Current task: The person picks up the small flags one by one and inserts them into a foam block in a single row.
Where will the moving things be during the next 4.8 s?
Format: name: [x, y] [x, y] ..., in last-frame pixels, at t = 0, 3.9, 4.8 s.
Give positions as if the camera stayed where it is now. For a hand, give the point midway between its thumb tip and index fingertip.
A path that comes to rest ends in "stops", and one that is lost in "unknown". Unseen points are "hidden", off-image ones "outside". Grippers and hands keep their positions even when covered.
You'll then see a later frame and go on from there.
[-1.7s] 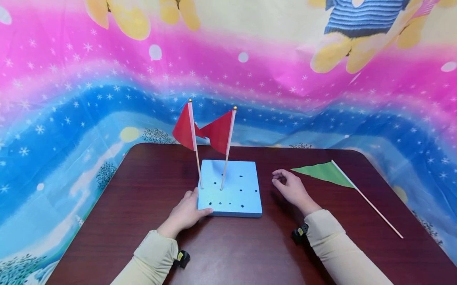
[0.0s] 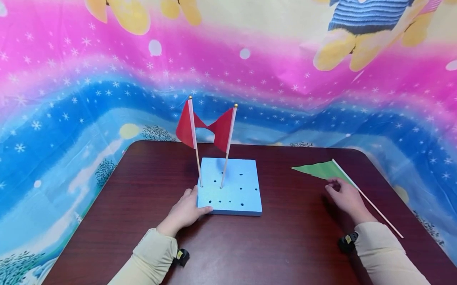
green pennant flag on wooden stick: [342, 175] hidden [327, 153]

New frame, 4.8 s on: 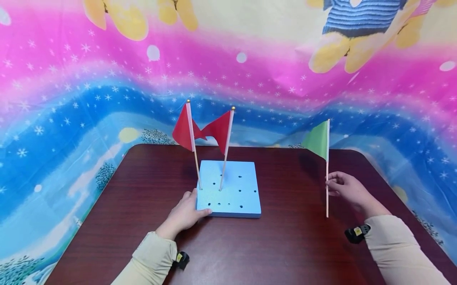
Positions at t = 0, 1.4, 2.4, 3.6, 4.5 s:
green pennant flag on wooden stick: [324, 154] [291, 143] [270, 137] [255, 140] [245, 147]
right hand: [329, 183] [291, 171] [266, 165] [249, 168] [245, 173]

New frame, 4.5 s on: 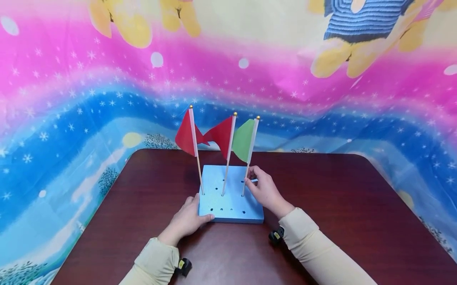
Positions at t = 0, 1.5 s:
right hand: [248, 177] [255, 184]

